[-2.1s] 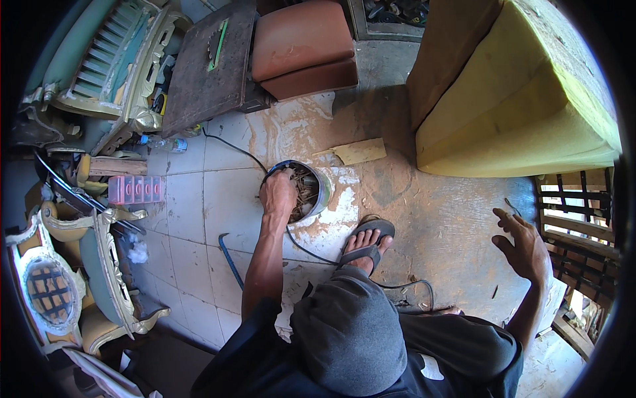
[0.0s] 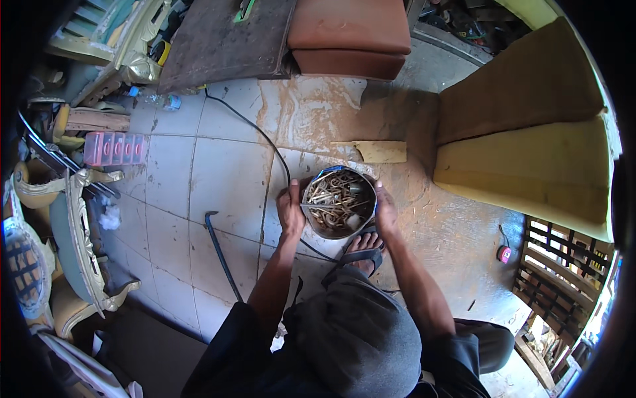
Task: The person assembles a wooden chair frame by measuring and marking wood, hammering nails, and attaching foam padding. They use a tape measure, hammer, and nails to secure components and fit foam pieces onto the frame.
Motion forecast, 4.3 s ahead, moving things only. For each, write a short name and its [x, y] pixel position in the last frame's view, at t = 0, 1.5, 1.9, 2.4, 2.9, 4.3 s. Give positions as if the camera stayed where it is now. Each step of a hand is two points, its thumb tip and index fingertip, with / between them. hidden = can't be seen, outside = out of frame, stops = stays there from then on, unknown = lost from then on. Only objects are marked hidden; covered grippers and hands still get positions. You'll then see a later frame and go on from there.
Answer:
left hand: [291, 180]/[306, 179] [283, 182]/[306, 170] [320, 193]/[313, 183] [327, 201]/[321, 192] [321, 221]/[319, 213] [287, 194]/[283, 188]
right hand: [380, 179]/[367, 175] [379, 173]/[357, 168] [407, 168]/[387, 171] [396, 166]/[382, 171] [397, 166]/[388, 167] [389, 166]/[384, 165]

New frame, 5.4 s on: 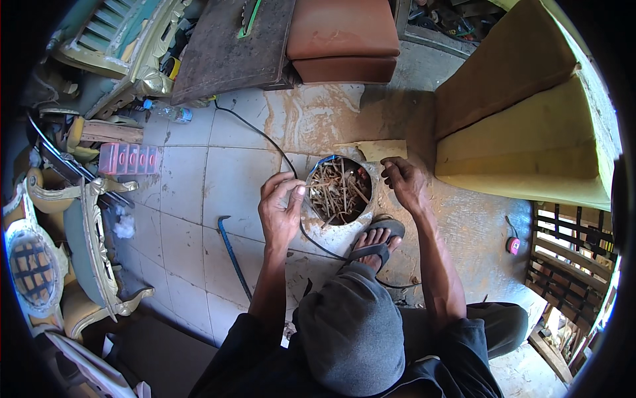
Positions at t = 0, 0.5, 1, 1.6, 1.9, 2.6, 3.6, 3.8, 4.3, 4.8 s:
left hand: [301, 188]/[301, 184] [297, 162]/[304, 160] [327, 174]/[328, 166] [280, 166]/[288, 164] [308, 171]/[311, 171] [310, 174]/[310, 169] [278, 176]/[289, 171] [323, 171]/[336, 162] [485, 275]/[483, 270] [472, 262]/[471, 256]
right hand: [389, 163]/[386, 163] [392, 164]/[389, 163] [392, 165]/[389, 163] [393, 163]/[390, 160] [392, 164]/[388, 161] [391, 164]/[388, 162] [390, 165]/[386, 163] [417, 178]/[415, 176] [501, 327]/[497, 323] [458, 330]/[457, 333]

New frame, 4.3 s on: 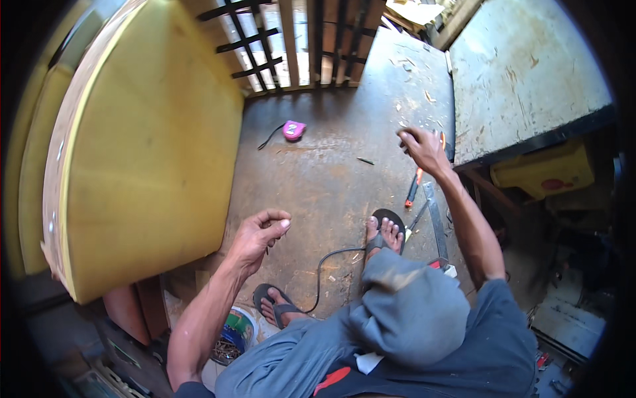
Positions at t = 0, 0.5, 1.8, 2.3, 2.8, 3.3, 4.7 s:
orange-handled claw hammer: [417, 179] [423, 165] [357, 174] [355, 174] [356, 175] [360, 165] [369, 165]
left hand: [288, 222]/[289, 218] [319, 180]/[314, 178] [326, 174]/[324, 174] [328, 174]/[324, 175] [330, 175]/[325, 176] [334, 176]/[323, 175] [330, 173]/[323, 175]
right hand: [400, 138]/[398, 139] [413, 179]/[419, 175] [366, 188]/[375, 185] [367, 188]/[375, 185] [366, 188]/[375, 186] [367, 183]/[376, 183] [371, 181]/[378, 184]

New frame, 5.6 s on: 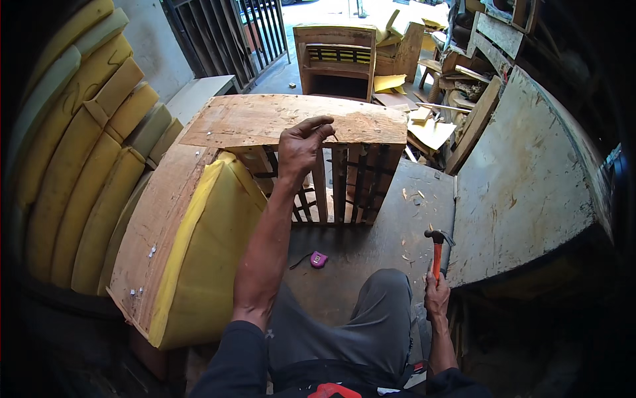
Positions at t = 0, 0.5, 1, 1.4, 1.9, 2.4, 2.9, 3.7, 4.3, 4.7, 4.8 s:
orange-handled claw hammer: [437, 258] [439, 259] [406, 218] [368, 96] [364, 96] [367, 104] [390, 49] [366, 123] [363, 130] [363, 107] [428, 71]
slightly bent metal nail: [335, 137] [337, 127] [336, 125] [335, 113] [338, 115] [331, 125] [331, 125] [331, 125] [331, 125] hidden hidden
left hand: [332, 125]/[332, 118] [340, 118]/[339, 114] [344, 116]/[342, 110] [344, 117]/[342, 114] [345, 121]/[342, 117] [332, 154]/[328, 151] [339, 145]/[350, 157] [342, 148]/[350, 160] [344, 148]/[350, 156] [339, 148]/[345, 159] [348, 149]/[353, 160]
right hand: [431, 272]/[431, 277] [430, 278]/[428, 282] [402, 242]/[406, 239] [387, 121]/[389, 113] [384, 112]/[388, 109] [387, 120]/[391, 116] [400, 85]/[403, 82] [390, 129]/[399, 128] [382, 137]/[391, 134] [385, 125]/[392, 125] [394, 118]/[403, 119]

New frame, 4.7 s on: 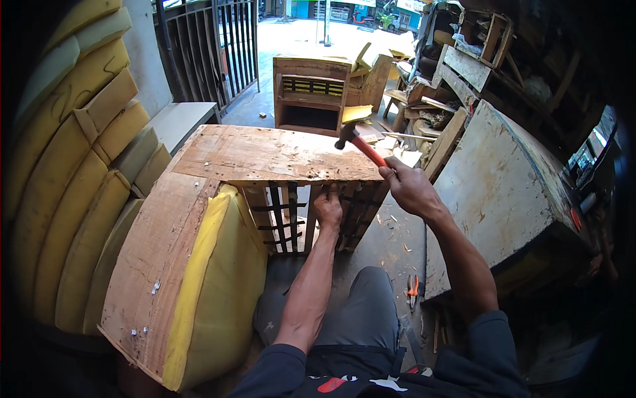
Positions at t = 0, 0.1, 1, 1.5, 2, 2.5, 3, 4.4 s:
orange-handled claw hammer: [367, 150] [424, 121] [360, 186] [373, 255] [388, 250] [393, 253] [379, 198] [413, 134]
long metal nail: hidden hidden hidden [352, 280] [370, 273] [345, 163] [343, 165] [346, 176]
left hand: [335, 183]/[338, 192] [342, 184]/[344, 194] [331, 186]/[333, 190] [313, 243]/[330, 233] [336, 258]/[349, 252] [337, 163]/[335, 158] [338, 166]/[333, 158] [306, 164]/[302, 160]
right hand: [387, 167]/[390, 165] [396, 161]/[400, 161] [368, 206]/[375, 206] [359, 276]/[358, 277] [371, 269]/[368, 273] [383, 269]/[378, 273] [386, 222]/[387, 209] [407, 179]/[413, 167]

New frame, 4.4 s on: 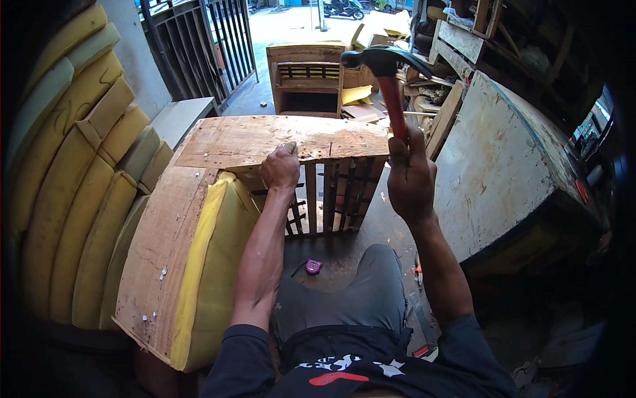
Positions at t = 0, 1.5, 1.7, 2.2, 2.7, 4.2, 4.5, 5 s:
orange-handled claw hammer: [394, 104] [364, 145] [373, 146] [411, 99] [352, 158] [359, 153] [365, 151] [359, 161]
right hand: [391, 148]/[398, 137] [384, 155]/[385, 159] [380, 166]/[386, 167] [400, 143]/[397, 148] [366, 158]/[376, 166] [378, 154]/[386, 161] [373, 162]/[384, 166] [367, 168]/[377, 174]

